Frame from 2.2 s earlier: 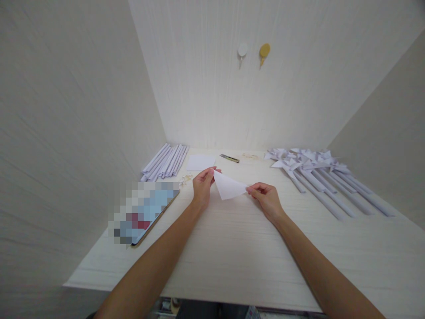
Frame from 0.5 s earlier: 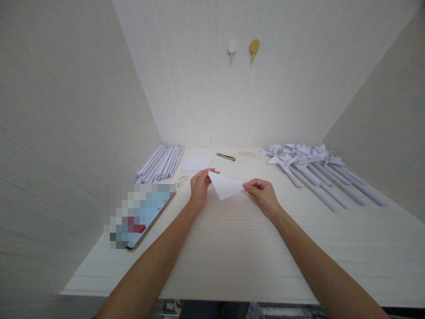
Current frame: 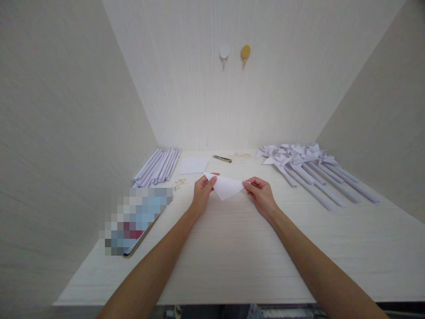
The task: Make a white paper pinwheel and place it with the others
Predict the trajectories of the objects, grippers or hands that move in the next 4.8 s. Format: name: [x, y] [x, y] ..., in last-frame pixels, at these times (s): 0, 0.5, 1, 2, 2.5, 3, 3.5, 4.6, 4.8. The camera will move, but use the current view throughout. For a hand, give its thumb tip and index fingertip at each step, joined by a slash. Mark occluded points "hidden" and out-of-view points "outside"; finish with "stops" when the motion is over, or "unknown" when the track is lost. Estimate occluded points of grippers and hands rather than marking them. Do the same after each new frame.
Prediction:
white square sheet of paper: [224, 187] [219, 194] [221, 203] [224, 205] [225, 206] [228, 205] stops
left hand: [216, 177]/[218, 175] [214, 179]/[211, 172] [222, 188]/[224, 183] [223, 200]/[227, 187] [225, 202]/[227, 189] [226, 206]/[228, 189] [227, 209]/[227, 191] unknown
right hand: [242, 183]/[245, 186] [231, 199]/[230, 193] [226, 206]/[220, 194] [220, 216]/[220, 193] [222, 222]/[225, 190] [221, 222]/[225, 189] [222, 219]/[225, 188] [224, 219]/[223, 180] [223, 221]/[223, 180]

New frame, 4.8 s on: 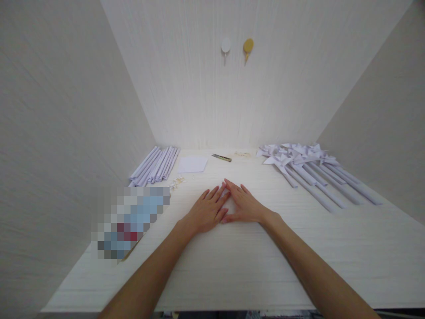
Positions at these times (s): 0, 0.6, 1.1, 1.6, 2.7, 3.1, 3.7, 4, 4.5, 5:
white square sheet of paper: [229, 205] [230, 205] [229, 205] [227, 205] [220, 208] [222, 206] [222, 205] [222, 205] [220, 209] [220, 210]
left hand: [227, 210]/[230, 193] [226, 209]/[231, 194] [225, 210]/[228, 194] [225, 211]/[225, 193] [231, 220]/[225, 193] [230, 220]/[223, 190] [230, 220]/[223, 190] [230, 220]/[222, 190] [232, 227]/[223, 190] [231, 231]/[222, 190]
right hand: [222, 222]/[222, 180] [222, 224]/[223, 179] [222, 224]/[222, 179] [221, 225]/[222, 181] [232, 234]/[221, 204] [227, 204]/[224, 182] [224, 195]/[223, 175] [226, 202]/[223, 180] [230, 229]/[221, 202] [236, 245]/[224, 215]

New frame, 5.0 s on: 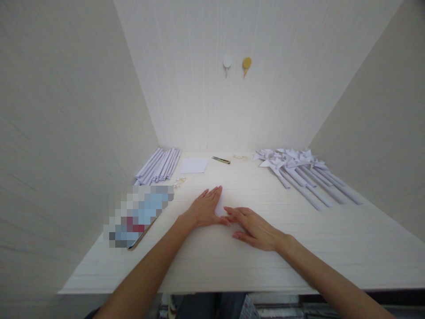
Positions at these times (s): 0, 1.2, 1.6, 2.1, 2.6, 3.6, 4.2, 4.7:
white square sheet of paper: [220, 206] [221, 204] [221, 204] [221, 204] [221, 202] [220, 197] [220, 196] [217, 194]
right hand: [234, 236]/[224, 210] [231, 225]/[223, 201] [226, 205]/[223, 186] [222, 190]/[223, 174] [220, 198]/[221, 177] [220, 198]/[220, 178] [220, 199]/[220, 174] [221, 187]/[226, 172]

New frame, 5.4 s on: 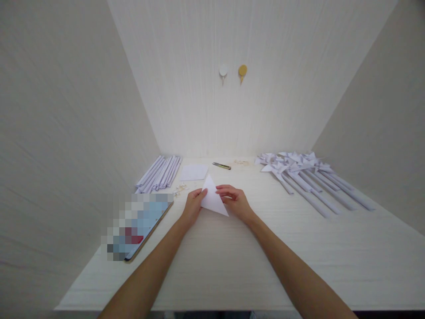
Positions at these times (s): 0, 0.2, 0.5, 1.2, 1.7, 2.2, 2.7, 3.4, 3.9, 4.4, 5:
white square sheet of paper: [212, 198] [212, 198] [213, 200] [218, 189] [216, 190] [225, 188] [229, 187] [230, 186] [214, 197] [212, 197] [206, 195]
left hand: [211, 189]/[212, 195] [211, 189]/[210, 193] [213, 192]/[213, 196] [214, 192]/[212, 198] [217, 196]/[215, 201] [219, 196]/[211, 203] [216, 195]/[209, 201] [210, 188]/[212, 194] [212, 190]/[211, 190] [200, 182]/[201, 189] [191, 180]/[193, 186]
right hand: [221, 199]/[216, 193] [220, 202]/[214, 197] [218, 204]/[214, 199] [223, 192]/[221, 187] [216, 197]/[213, 191] [233, 182]/[231, 192] [238, 178]/[234, 184] [240, 180]/[236, 186] [217, 200]/[218, 201] [219, 199]/[218, 202] [219, 201]/[230, 204]

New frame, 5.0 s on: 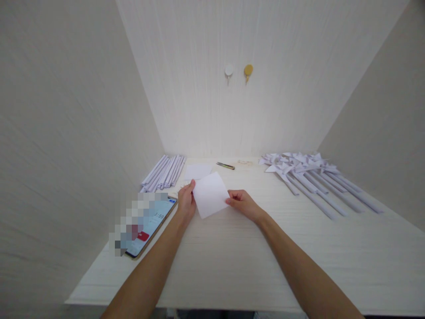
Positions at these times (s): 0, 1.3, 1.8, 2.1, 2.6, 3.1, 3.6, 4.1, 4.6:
white square sheet of paper: [211, 195] [211, 193] [220, 199] [220, 198] [220, 199] [222, 198] [224, 195] [226, 193] [224, 191]
left hand: [196, 179]/[197, 185] [208, 185]/[207, 185] [223, 197]/[219, 200] [223, 197]/[219, 196] [220, 196]/[225, 198] [223, 199]/[227, 195] [223, 191]/[229, 194] [230, 197]/[228, 196] [228, 195]/[225, 193]
right hand: [224, 201]/[235, 205] [226, 201]/[227, 202] [221, 212]/[219, 208] [221, 207]/[221, 202] [219, 198]/[223, 199] [221, 194]/[224, 197] [224, 192]/[228, 197] [225, 191]/[230, 197] [237, 184]/[235, 189]

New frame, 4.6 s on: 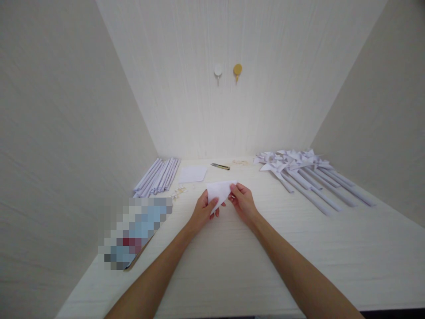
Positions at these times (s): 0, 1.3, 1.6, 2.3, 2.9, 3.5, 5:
white square sheet of paper: [218, 193] [215, 192] [214, 193] [214, 193] [217, 194] [221, 197] [222, 217]
left hand: [221, 197]/[220, 195] [221, 197]/[216, 190] [221, 197]/[216, 190] [219, 197]/[215, 191] [223, 199]/[218, 192] [227, 203]/[220, 195] [226, 203]/[228, 204]
right hand: [230, 185]/[229, 190] [235, 184]/[233, 182] [235, 184]/[233, 183] [233, 183]/[233, 183] [235, 183]/[234, 187] [237, 182]/[235, 187] [218, 195]/[217, 201]

